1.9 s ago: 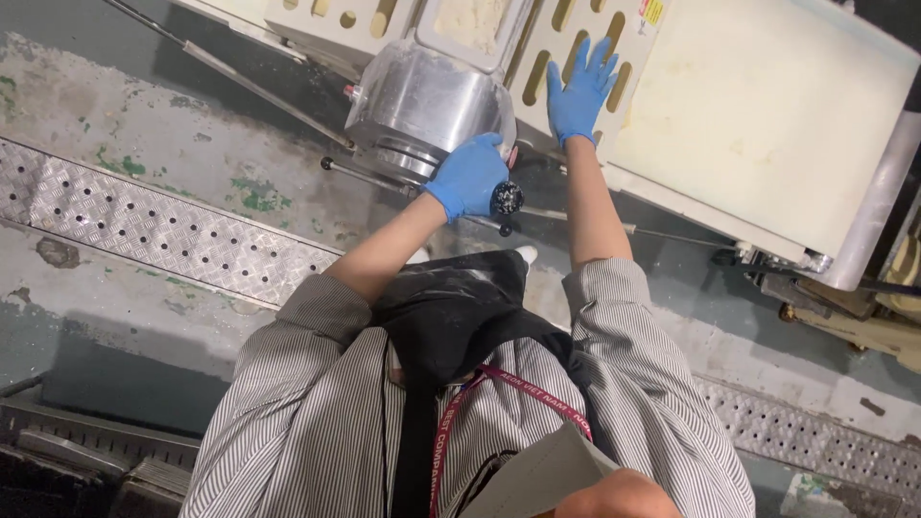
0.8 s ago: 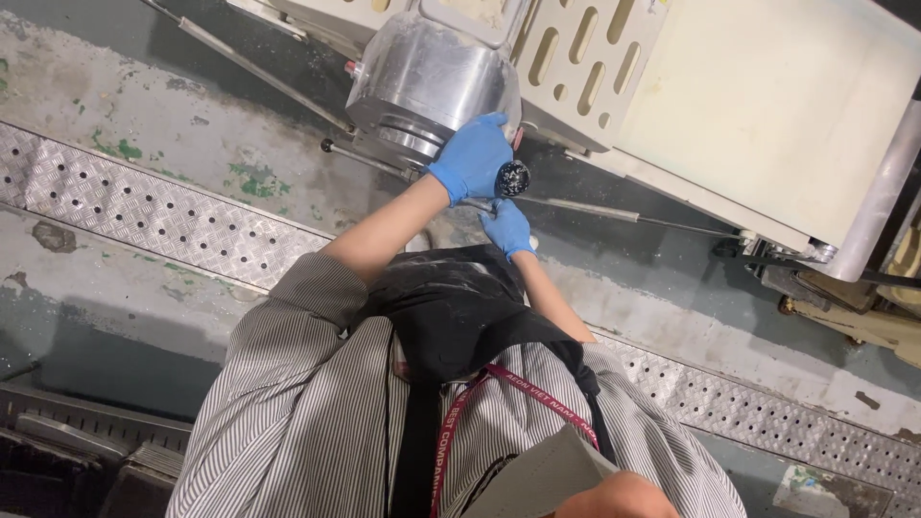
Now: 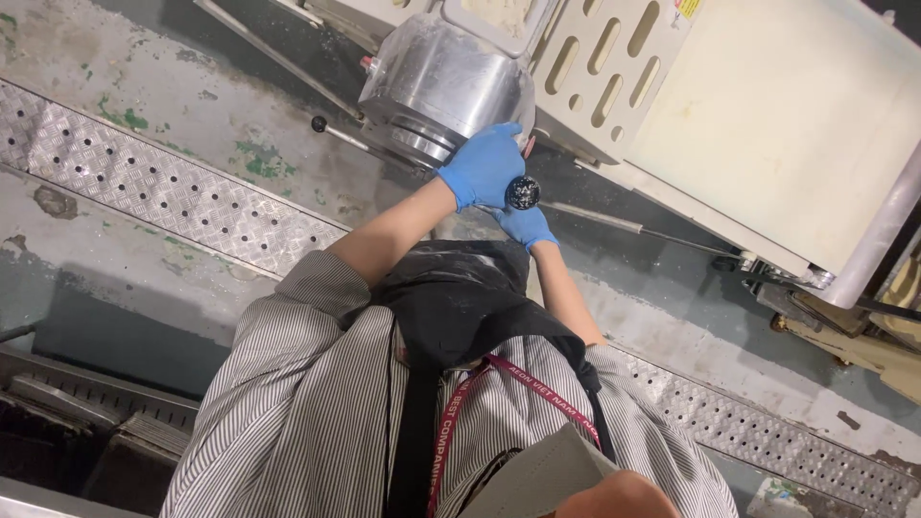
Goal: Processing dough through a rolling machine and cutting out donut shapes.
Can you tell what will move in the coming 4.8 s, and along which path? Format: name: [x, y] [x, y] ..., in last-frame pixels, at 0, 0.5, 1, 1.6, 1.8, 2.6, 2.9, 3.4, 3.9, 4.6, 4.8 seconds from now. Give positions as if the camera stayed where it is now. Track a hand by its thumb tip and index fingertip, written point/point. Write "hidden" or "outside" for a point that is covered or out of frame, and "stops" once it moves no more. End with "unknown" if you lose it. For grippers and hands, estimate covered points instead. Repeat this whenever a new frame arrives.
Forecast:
pale yellow dough sheet: [572, 92] [572, 92] [572, 92] [572, 92] [572, 92] [572, 92] [572, 92] [768, 131] [812, 139] [824, 156] [795, 154]
sheeter crank handle with large black knob: [522, 193] [520, 182] [507, 205] stops
sheeter control lever with small black ball ends: [486, 209] [483, 211] [483, 211] [483, 211] [483, 211] [483, 211] [483, 211] [491, 208] [458, 213] [457, 227] [459, 222]
left hand: [514, 191]/[502, 178] [493, 174]/[516, 159] [325, 221]/[318, 195] [550, 243]/[566, 225] [658, 224]/[676, 201] [655, 219]/[664, 200] [618, 208]/[621, 190] [529, 238]/[522, 224] [510, 221]/[489, 229] [477, 208]/[478, 216] [479, 208]/[478, 217]
right hand: [484, 212]/[492, 192] [503, 31]/outside outside [684, 44]/[684, 71] [781, 190]/[777, 208] [810, 156]/[810, 151] [889, 129]/[893, 119] [854, 196]/[896, 199] [671, 133]/[698, 89] [751, 152]/[783, 122] [837, 193]/[880, 206]

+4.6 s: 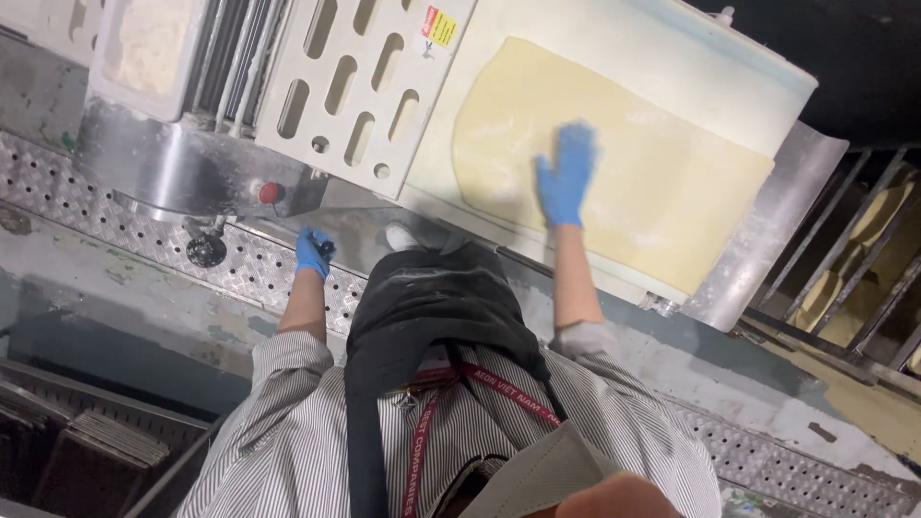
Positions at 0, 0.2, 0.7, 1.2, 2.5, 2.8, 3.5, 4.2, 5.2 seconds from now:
pale yellow dough sheet: [612, 165] [612, 159] [599, 151] [609, 167] [621, 158] [627, 159] [641, 186] [647, 179] [625, 169]
sheeter control lever with small black ball ends: [285, 240] [284, 236] [294, 228] [302, 229] stops
left hand: [308, 221]/[319, 227] [309, 220]/[316, 228] [321, 214]/[327, 220] [386, 236]/[377, 245] [541, 165]/[539, 142] [585, 189]/[559, 149] [341, 231]/[319, 248] [367, 218]/[380, 215] [587, 197]/[563, 163]
right hand: [540, 162]/[568, 130] [651, 202]/[698, 215] [616, 90]/[661, 74] [450, 127]/[467, 85] [535, 117]/[534, 100] [552, 126]/[560, 118] [599, 160]/[610, 155] [581, 146]/[592, 149] [575, 131]/[587, 123]

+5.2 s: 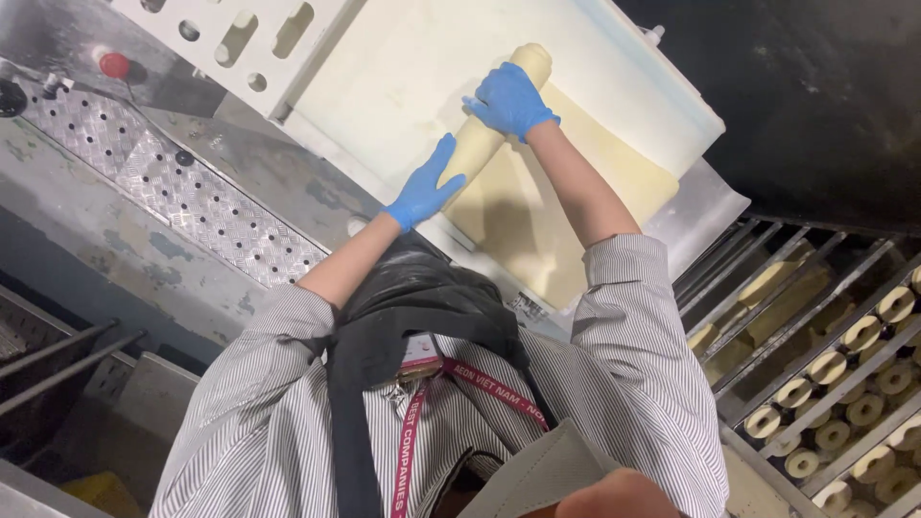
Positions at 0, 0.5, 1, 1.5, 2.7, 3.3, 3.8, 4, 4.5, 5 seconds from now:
pale yellow dough sheet: [504, 155] [510, 157] [512, 133] [471, 95] [546, 119] [503, 41] [541, 170] [560, 320] outside outside
left hand: [457, 173]/[443, 131] [460, 182]/[445, 143] [368, 149]/[369, 137] [197, 123]/[162, 125] [543, 105]/[538, 70] outside/[541, 47] [574, 104]/[588, 176] [610, 301]/[602, 361] outside outside
right hand: [460, 100]/[479, 98] [468, 115]/[480, 109] [458, 115]/[477, 123] [446, 159]/[480, 133] [545, 173]/[530, 160] [410, 75]/[445, 68] [512, 233]/[506, 206] [501, 361]/[505, 329] outside outside

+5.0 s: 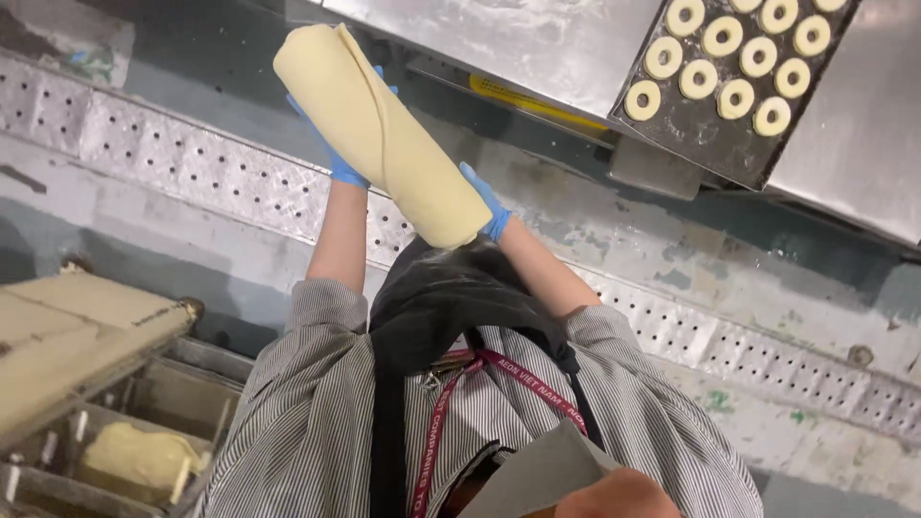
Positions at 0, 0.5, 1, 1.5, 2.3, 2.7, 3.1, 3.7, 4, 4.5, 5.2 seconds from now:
pale yellow dough sheet: [383, 137] outside outside outside outside outside outside outside outside outside outside
left hand: [257, 91]/[327, 51] outside outside outside outside outside outside outside outside outside outside
right hand: [462, 172]/[433, 183] [474, 38]/[445, 44] outside outside outside outside outside outside outside outside outside

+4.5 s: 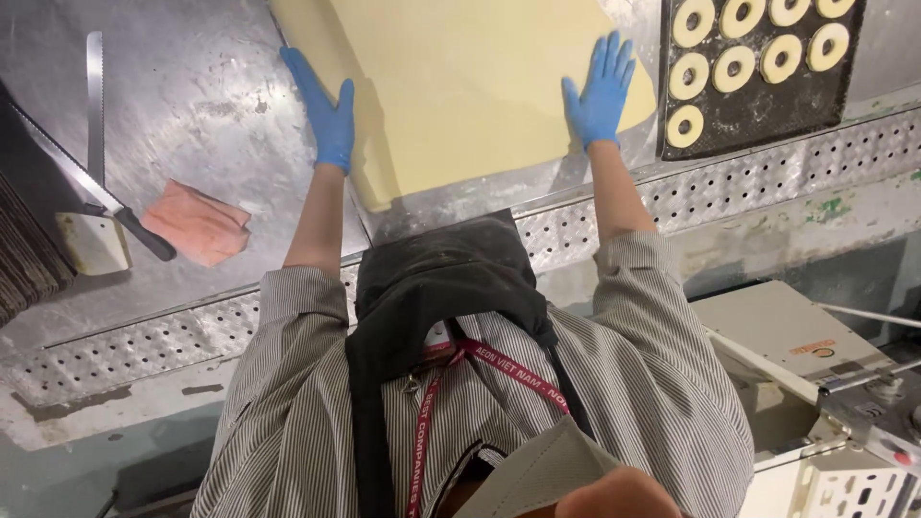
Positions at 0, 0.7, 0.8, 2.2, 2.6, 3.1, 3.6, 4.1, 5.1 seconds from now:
pale yellow dough sheet: [460, 86] [467, 91] [461, 83] [476, 83] [452, 71] [435, 77] [435, 77] [453, 96] [445, 93]
left hand: [349, 85]/[291, 50] [374, 97]/[315, 55] [388, 135]/[327, 97] [350, 64]/[284, 33] [299, 105]/[268, 79] [301, 145]/[270, 122] stops
right hand: [560, 79]/[602, 37] [597, 84]/[642, 54] [616, 72]/[640, 64] [510, 69]/[550, 25] [570, 89]/[618, 59] unknown

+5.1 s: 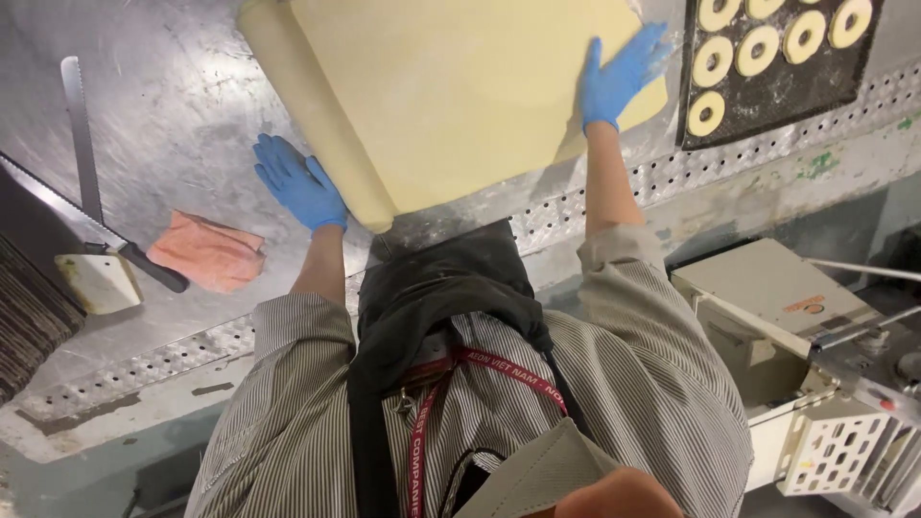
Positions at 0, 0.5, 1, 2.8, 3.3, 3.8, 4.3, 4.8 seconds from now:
pale yellow dough sheet: [453, 89] [448, 86] hidden hidden [484, 101] [503, 104] [521, 106] [532, 108]
left hand: [311, 157]/[274, 135] [309, 155]/[274, 130] [314, 149]/[280, 124] [327, 177]/[284, 157] [340, 176]/[302, 153] [349, 176]/[317, 151] [351, 157]/[314, 147] [670, 122]/[667, 77]

